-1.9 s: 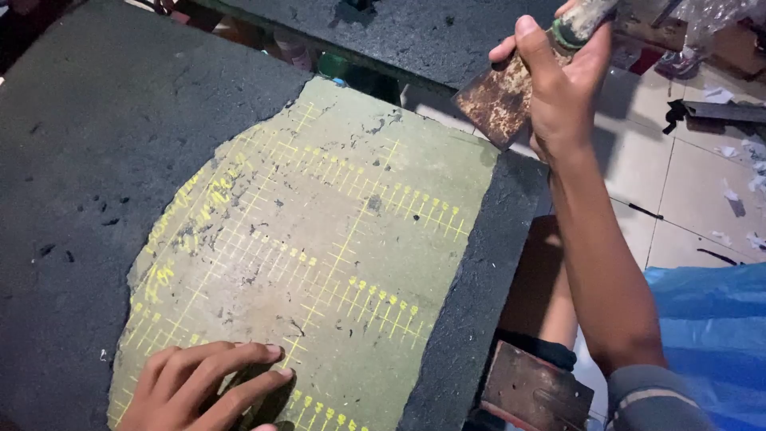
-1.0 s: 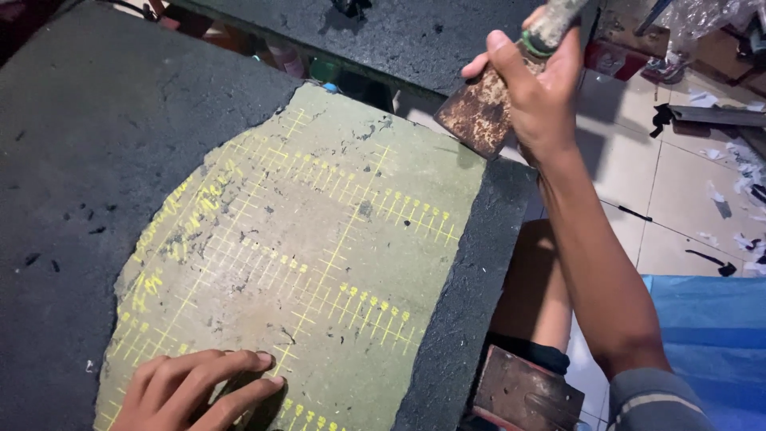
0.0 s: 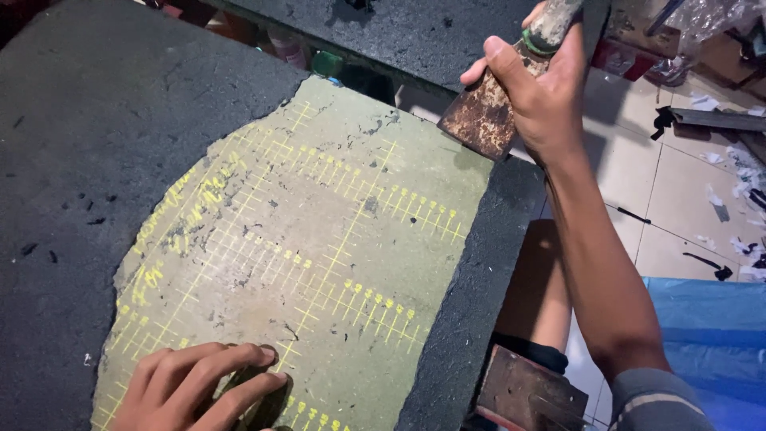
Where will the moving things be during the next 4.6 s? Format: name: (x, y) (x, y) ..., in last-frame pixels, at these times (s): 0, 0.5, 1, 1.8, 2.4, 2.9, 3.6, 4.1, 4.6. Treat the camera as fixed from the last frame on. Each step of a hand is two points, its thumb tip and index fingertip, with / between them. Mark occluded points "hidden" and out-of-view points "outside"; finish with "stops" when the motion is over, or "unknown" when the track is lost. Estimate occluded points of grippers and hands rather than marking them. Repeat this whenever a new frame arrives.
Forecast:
rusty putty scraper with a white and green handle: (530, 59) (551, 57) (530, 54) (542, 54) (549, 51) (533, 56) (559, 45) (623, 80) (586, 81)
left hand: (276, 417)/(280, 370) (281, 426)/(281, 369) (273, 410)/(282, 369) (272, 387)/(281, 366) (279, 410)/(283, 367) (263, 398)/(279, 369) (279, 393)/(280, 366) (273, 396)/(282, 369) (277, 403)/(284, 368)
right hand: (490, 40)/(520, 19) (517, 28)/(547, 23) (490, 39)/(521, 28) (507, 28)/(534, 17) (514, 25)/(544, 17) (492, 39)/(523, 26) (525, 22)/(555, 17) (554, 77)/(623, 50) (542, 70)/(576, 56)

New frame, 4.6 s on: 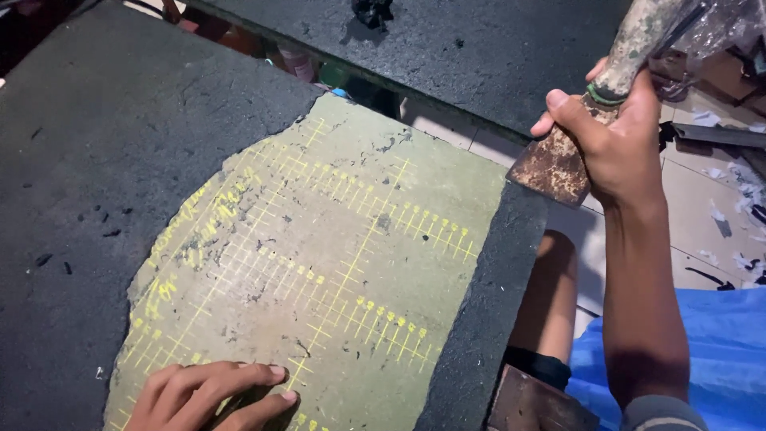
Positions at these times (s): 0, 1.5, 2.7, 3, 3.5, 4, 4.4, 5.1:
rusty putty scraper with a white and green handle: (598, 107) (592, 105) (586, 108) (592, 108) (584, 107) (581, 111) (593, 111) (579, 112)
right hand: (555, 95)/(589, 82) (545, 95)/(581, 79) (543, 100)/(574, 81) (546, 97)/(580, 81) (534, 100)/(567, 63) (533, 107)/(567, 84) (547, 100)/(582, 84) (530, 108)/(565, 88)

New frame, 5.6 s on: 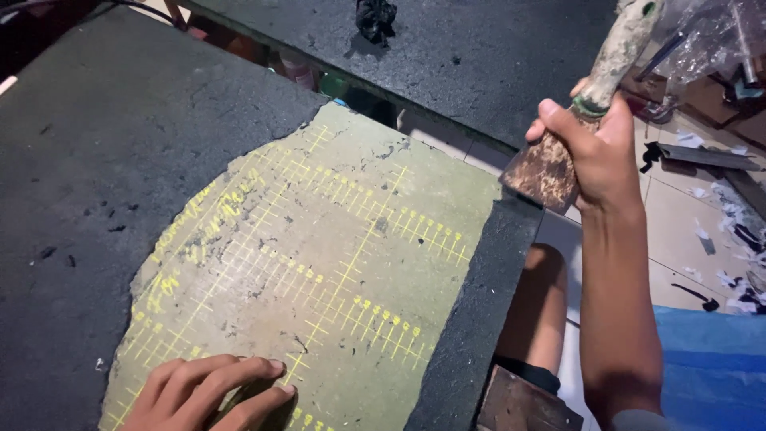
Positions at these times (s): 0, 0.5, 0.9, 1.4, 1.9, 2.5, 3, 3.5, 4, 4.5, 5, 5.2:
rusty putty scraper with a white and green handle: (583, 120) (569, 125) (564, 134) (577, 128) (566, 128) (561, 137) (600, 151) (589, 145) (577, 138) (568, 133) (578, 139) (589, 143)
left hand: (285, 423)/(293, 377) (287, 429)/(294, 380) (275, 412)/(291, 382) (278, 427)/(290, 380) (281, 426)/(290, 380) (280, 429)/(288, 383) outside/(289, 385) outside/(287, 386) outside/(286, 389) outside/(287, 387) outside/(288, 384) outside/(286, 388)
right hand: (542, 104)/(575, 93) (525, 122)/(555, 97) (519, 127)/(565, 93) (538, 117)/(567, 101) (522, 124)/(555, 104) (516, 134)/(590, 100) (561, 132)/(597, 129) (547, 130)/(581, 121) (533, 127)/(567, 92) (520, 127)/(551, 105) (538, 127)/(567, 115) (549, 128)/(582, 119)

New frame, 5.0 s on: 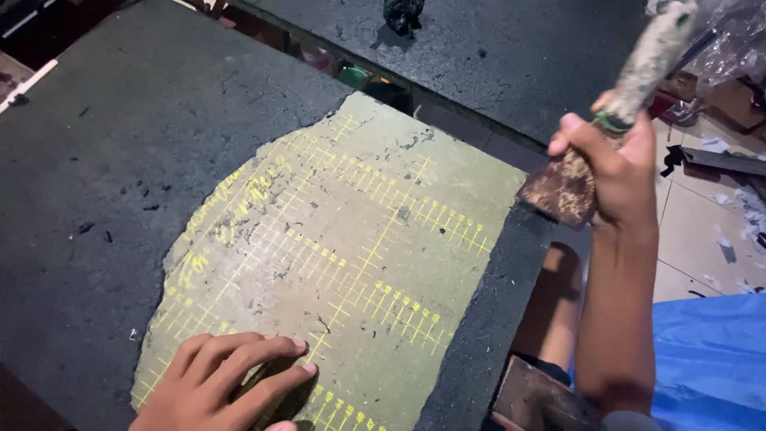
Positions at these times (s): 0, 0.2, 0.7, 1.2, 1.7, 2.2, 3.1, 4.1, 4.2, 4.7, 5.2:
rusty putty scraper with a white and green handle: (606, 133) (617, 137) (599, 129) (602, 141) (609, 140) (594, 141) (612, 148) (594, 140) (593, 138) (582, 143) (621, 152)
left hand: (300, 418)/(310, 362) (300, 419)/(309, 365) (302, 417)/(310, 363) (299, 419)/(312, 363) (300, 420)/(310, 363) (303, 416)/(310, 364) (303, 424)/(312, 360) (297, 384)/(311, 360) (299, 385)/(310, 359) (303, 403)/(310, 359) (301, 429)/(313, 358)
right hand: (565, 120)/(595, 109) (577, 122)/(611, 113) (553, 122)/(587, 104) (559, 133)/(591, 117) (566, 129)/(601, 115) (549, 134)/(582, 101) (569, 132)/(606, 124) (549, 134)/(585, 117) (547, 133)/(580, 114) (536, 138)/(568, 120) (585, 135)/(612, 129)

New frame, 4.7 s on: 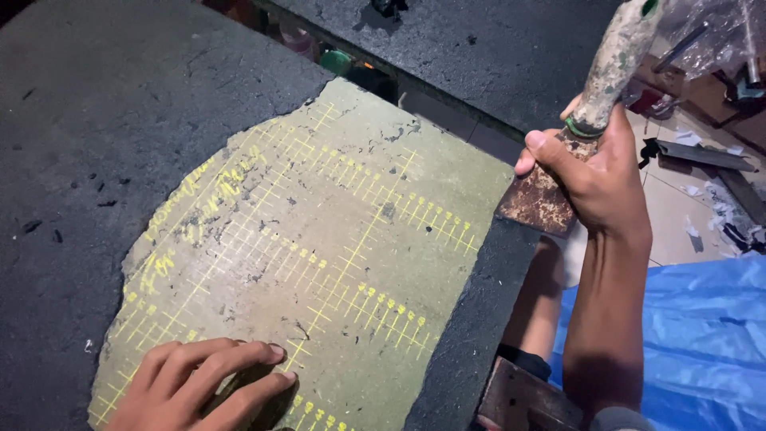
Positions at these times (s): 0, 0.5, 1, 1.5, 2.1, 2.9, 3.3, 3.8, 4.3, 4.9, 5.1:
rusty putty scraper with a white and green handle: (577, 140) (615, 150) (600, 151) (585, 141) (578, 143) (569, 162) (600, 160) (584, 157) (573, 153) (568, 166) (587, 170)
left hand: (283, 416)/(290, 368) outside/(294, 367) outside/(288, 378) (277, 428)/(290, 375) outside/(289, 372) outside/(289, 371) (270, 430)/(287, 370) outside/(285, 377) (282, 428)/(290, 373) outside/(288, 376) (271, 430)/(292, 372)
right hand: (530, 133)/(563, 115) (579, 131)/(607, 126) (539, 143)/(593, 124) (530, 132)/(611, 81) (528, 135)/(614, 79) (517, 168)/(562, 125) (555, 143)/(594, 136) (535, 144)/(584, 90) (524, 148)/(624, 122) (517, 160)/(608, 114) (542, 153)/(577, 142)

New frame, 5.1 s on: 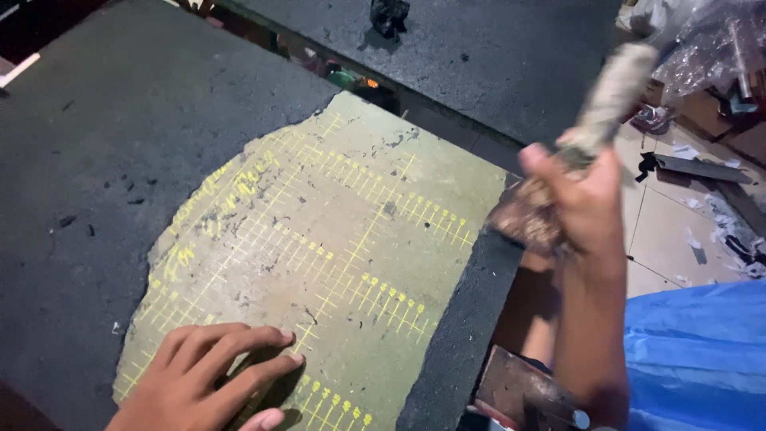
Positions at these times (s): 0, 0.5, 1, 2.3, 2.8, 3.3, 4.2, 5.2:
rusty putty scraper with a white and green handle: (569, 168) (576, 168) (560, 163) (574, 188) (574, 174) (562, 173) (522, 141) (504, 143)
right hand: (527, 153)/(559, 144) (533, 151)/(571, 145) (513, 157)/(602, 124) (531, 178)/(563, 169) (533, 156)/(572, 145) (515, 164)/(567, 108) (480, 166)/(506, 127) (468, 170)/(496, 136)

